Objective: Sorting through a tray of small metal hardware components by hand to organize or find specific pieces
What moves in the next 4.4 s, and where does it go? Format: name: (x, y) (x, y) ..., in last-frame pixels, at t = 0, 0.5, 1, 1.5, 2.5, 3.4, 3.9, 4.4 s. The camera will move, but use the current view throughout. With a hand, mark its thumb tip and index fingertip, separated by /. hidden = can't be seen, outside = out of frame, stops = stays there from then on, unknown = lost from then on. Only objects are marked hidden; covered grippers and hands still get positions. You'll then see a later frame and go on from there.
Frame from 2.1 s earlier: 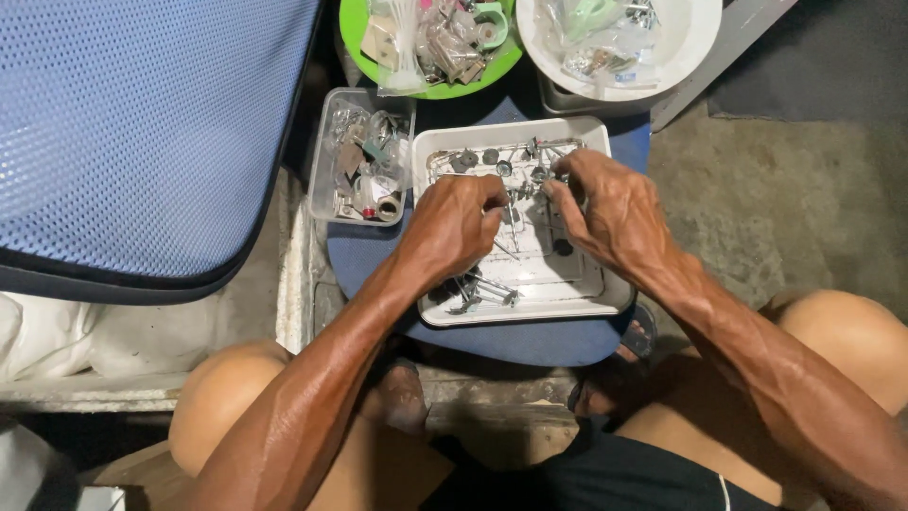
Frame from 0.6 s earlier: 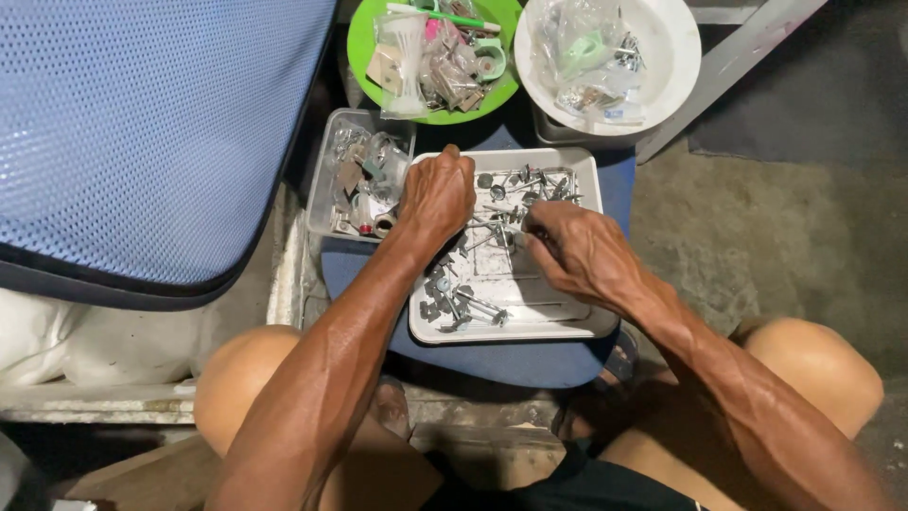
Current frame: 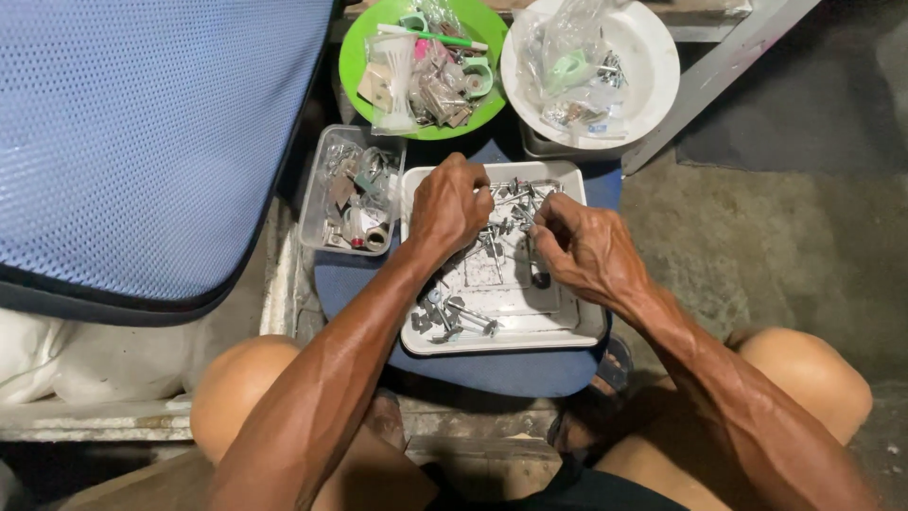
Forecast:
silver roofing nail: (532, 227) (519, 217) (526, 205) hidden hidden hidden hidden hidden
silver roofing nail: hidden hidden hidden hidden (512, 237) (553, 204) (543, 230) (538, 237)
left hand: (482, 196)/(484, 195) (506, 207)/(511, 200) (509, 204)/(524, 197) (457, 234)/(463, 237) (491, 222)/(495, 222) (536, 291)/(534, 281) (512, 217)/(515, 215) (490, 250)/(494, 251)
right hand: (538, 230)/(542, 229) (533, 227)/(533, 236) (529, 213)/(534, 190) (541, 275)/(533, 258) (526, 250)/(529, 254) (557, 207)/(565, 210) (556, 242)/(554, 228) (547, 244)/(545, 235)

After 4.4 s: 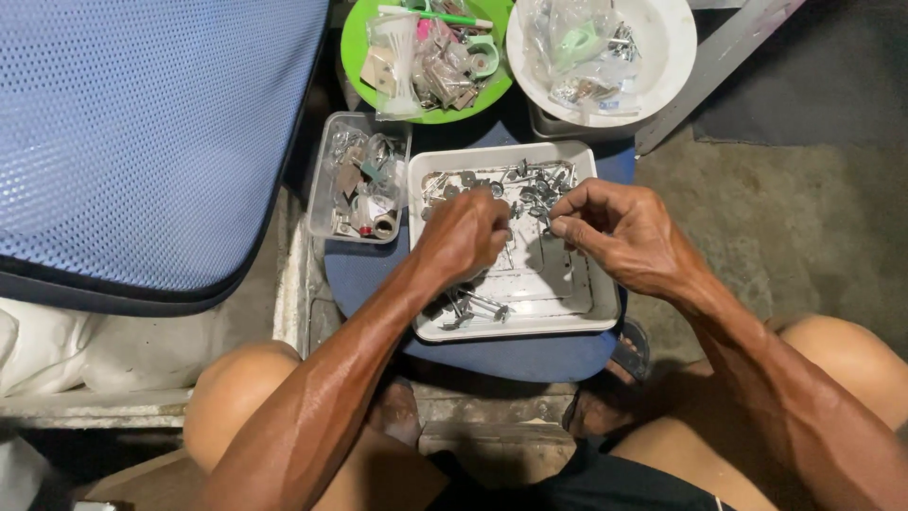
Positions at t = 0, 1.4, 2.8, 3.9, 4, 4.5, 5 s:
silver roofing nail: (548, 221) (529, 222) hidden (502, 228) (501, 228) (502, 228) (508, 224)
left hand: (499, 236)/(503, 237) (503, 219)/(513, 207) (511, 228)/(503, 243) (437, 248)/(439, 256) (436, 247)/(441, 257) (482, 222)/(481, 219) (486, 217)/(489, 214)
right hand: (557, 228)/(555, 219) (547, 234)/(541, 223) (502, 244)/(497, 215) (529, 235)/(511, 228) (527, 238)/(511, 229) (527, 247)/(514, 232) (530, 240)/(520, 224)

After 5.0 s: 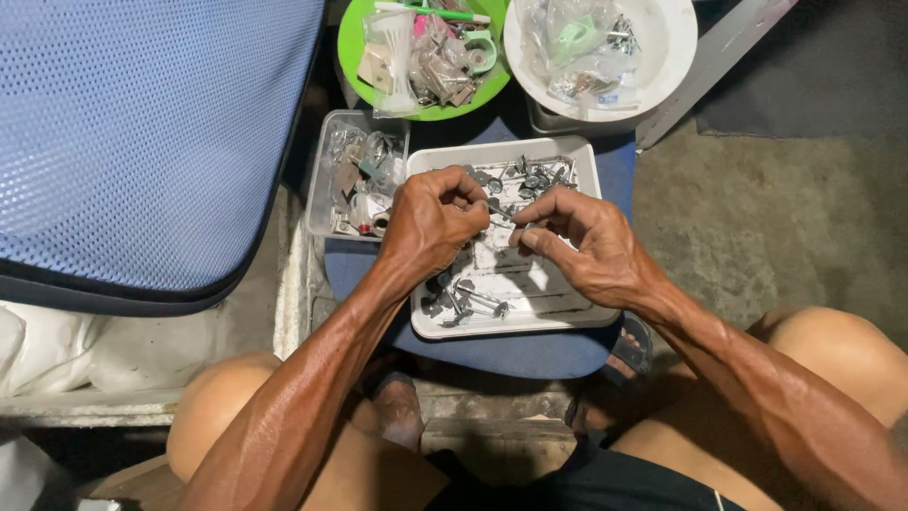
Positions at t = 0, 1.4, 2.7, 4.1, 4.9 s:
left hand: (484, 213)/(486, 210) (443, 283)/(450, 289) (538, 247)/(539, 225) (505, 227)/(518, 196) (517, 236)/(523, 239)
right hand: (527, 235)/(517, 219) (530, 267)/(519, 259) (537, 245)/(539, 228) (557, 218)/(547, 210) (546, 234)/(540, 217)

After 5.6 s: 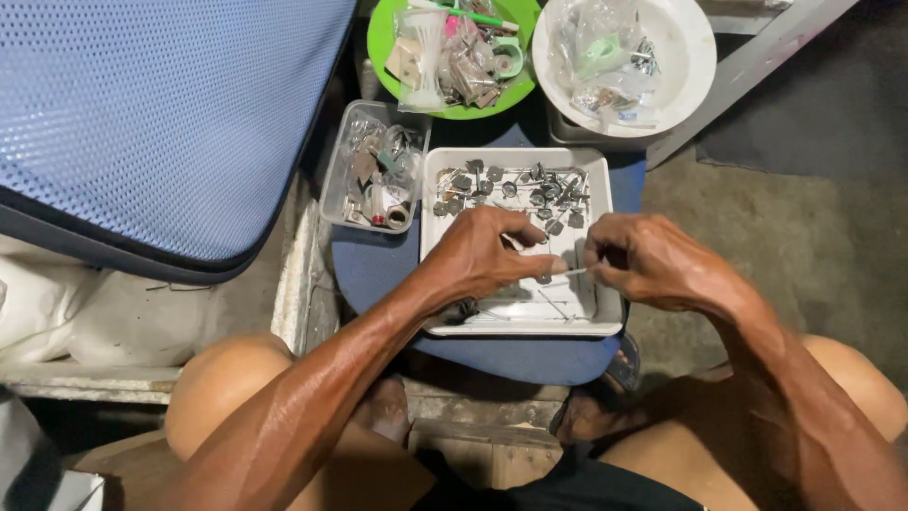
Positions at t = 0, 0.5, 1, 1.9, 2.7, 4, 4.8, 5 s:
silver roofing nail: hidden (534, 221) (553, 214) (582, 252) (535, 206) (579, 260) hidden hidden
left hand: (553, 257)/(542, 240) (518, 228)/(535, 214) (531, 217)/(541, 217) (528, 292)/(528, 281) (511, 209)/(515, 207) (540, 225)/(530, 226) (561, 203)/(566, 201) (556, 195)/(559, 189)
right hand: (596, 275)/(601, 267) (542, 247)/(542, 229) (567, 217)/(567, 195) (592, 256)/(596, 248) (548, 207)/(554, 195) (595, 267)/(596, 265) (570, 215)/(568, 207) (568, 215)/(567, 211)

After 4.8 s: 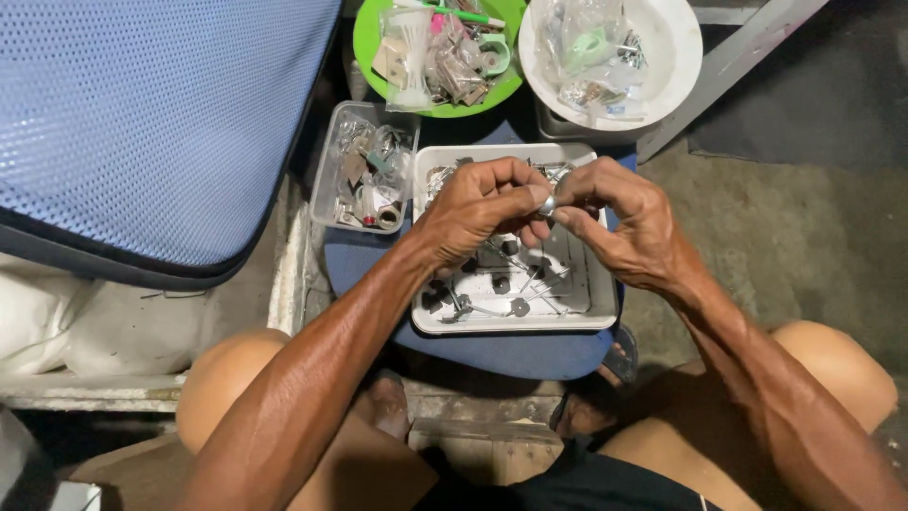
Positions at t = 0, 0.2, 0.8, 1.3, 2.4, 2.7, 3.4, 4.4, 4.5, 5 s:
left hand: (546, 198)/(551, 196) (540, 190)/(545, 184) (560, 203)/(557, 189) (532, 221)/(547, 189) (524, 190)/(538, 188) (523, 198)/(537, 197) (554, 212)/(551, 203) (503, 201)/(515, 173) (507, 196)/(524, 170) (528, 203)/(533, 210)
right hand: (556, 209)/(554, 201) (554, 210)/(553, 206) (564, 193)/(563, 198) (559, 227)/(561, 212) (564, 184)/(557, 174) (566, 197)/(569, 176) (548, 206)/(553, 208) (543, 206)/(538, 198) (547, 211)/(539, 201) (559, 214)/(558, 203)

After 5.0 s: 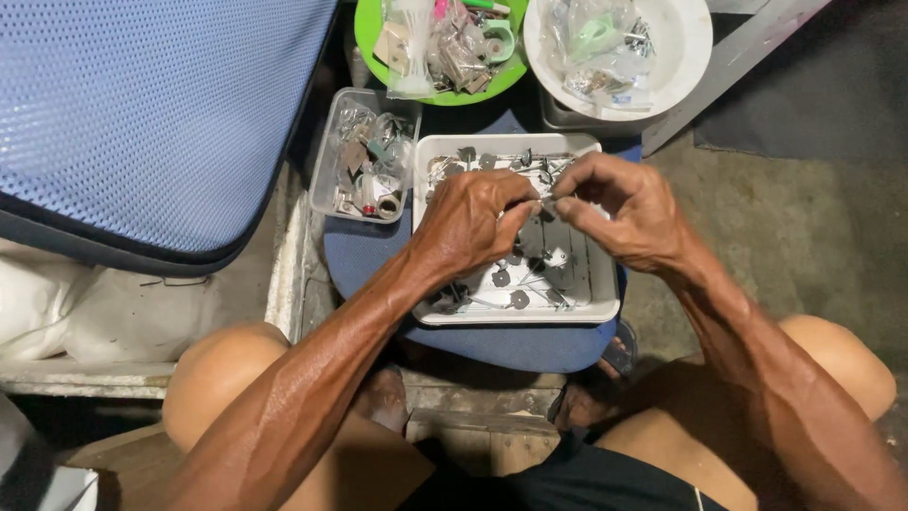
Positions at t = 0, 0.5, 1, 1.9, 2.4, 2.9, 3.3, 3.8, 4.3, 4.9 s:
silver roofing nail: hidden hidden (558, 183) (552, 197) (552, 189) (564, 232) hidden hidden hidden hidden
silver roofing nail: hidden hidden hidden hidden hidden hidden (565, 178) (556, 218) (597, 208) hidden
left hand: (532, 197)/(536, 204) (559, 208)/(554, 197) (528, 219)/(525, 223) (523, 200)/(531, 202) (549, 193)/(547, 182) (547, 230)/(544, 235) (529, 218)/(531, 221) (554, 229)/(557, 207) (524, 252)/(512, 242) (518, 213)/(517, 211)
right hand: (563, 208)/(562, 197) (557, 204)/(560, 198) (564, 205)/(564, 184) (567, 204)/(562, 181) (553, 194)/(555, 190) (573, 245)/(572, 240) (574, 212)/(569, 205) (570, 225)/(566, 214) (628, 213)/(614, 205) (550, 197)/(551, 173)

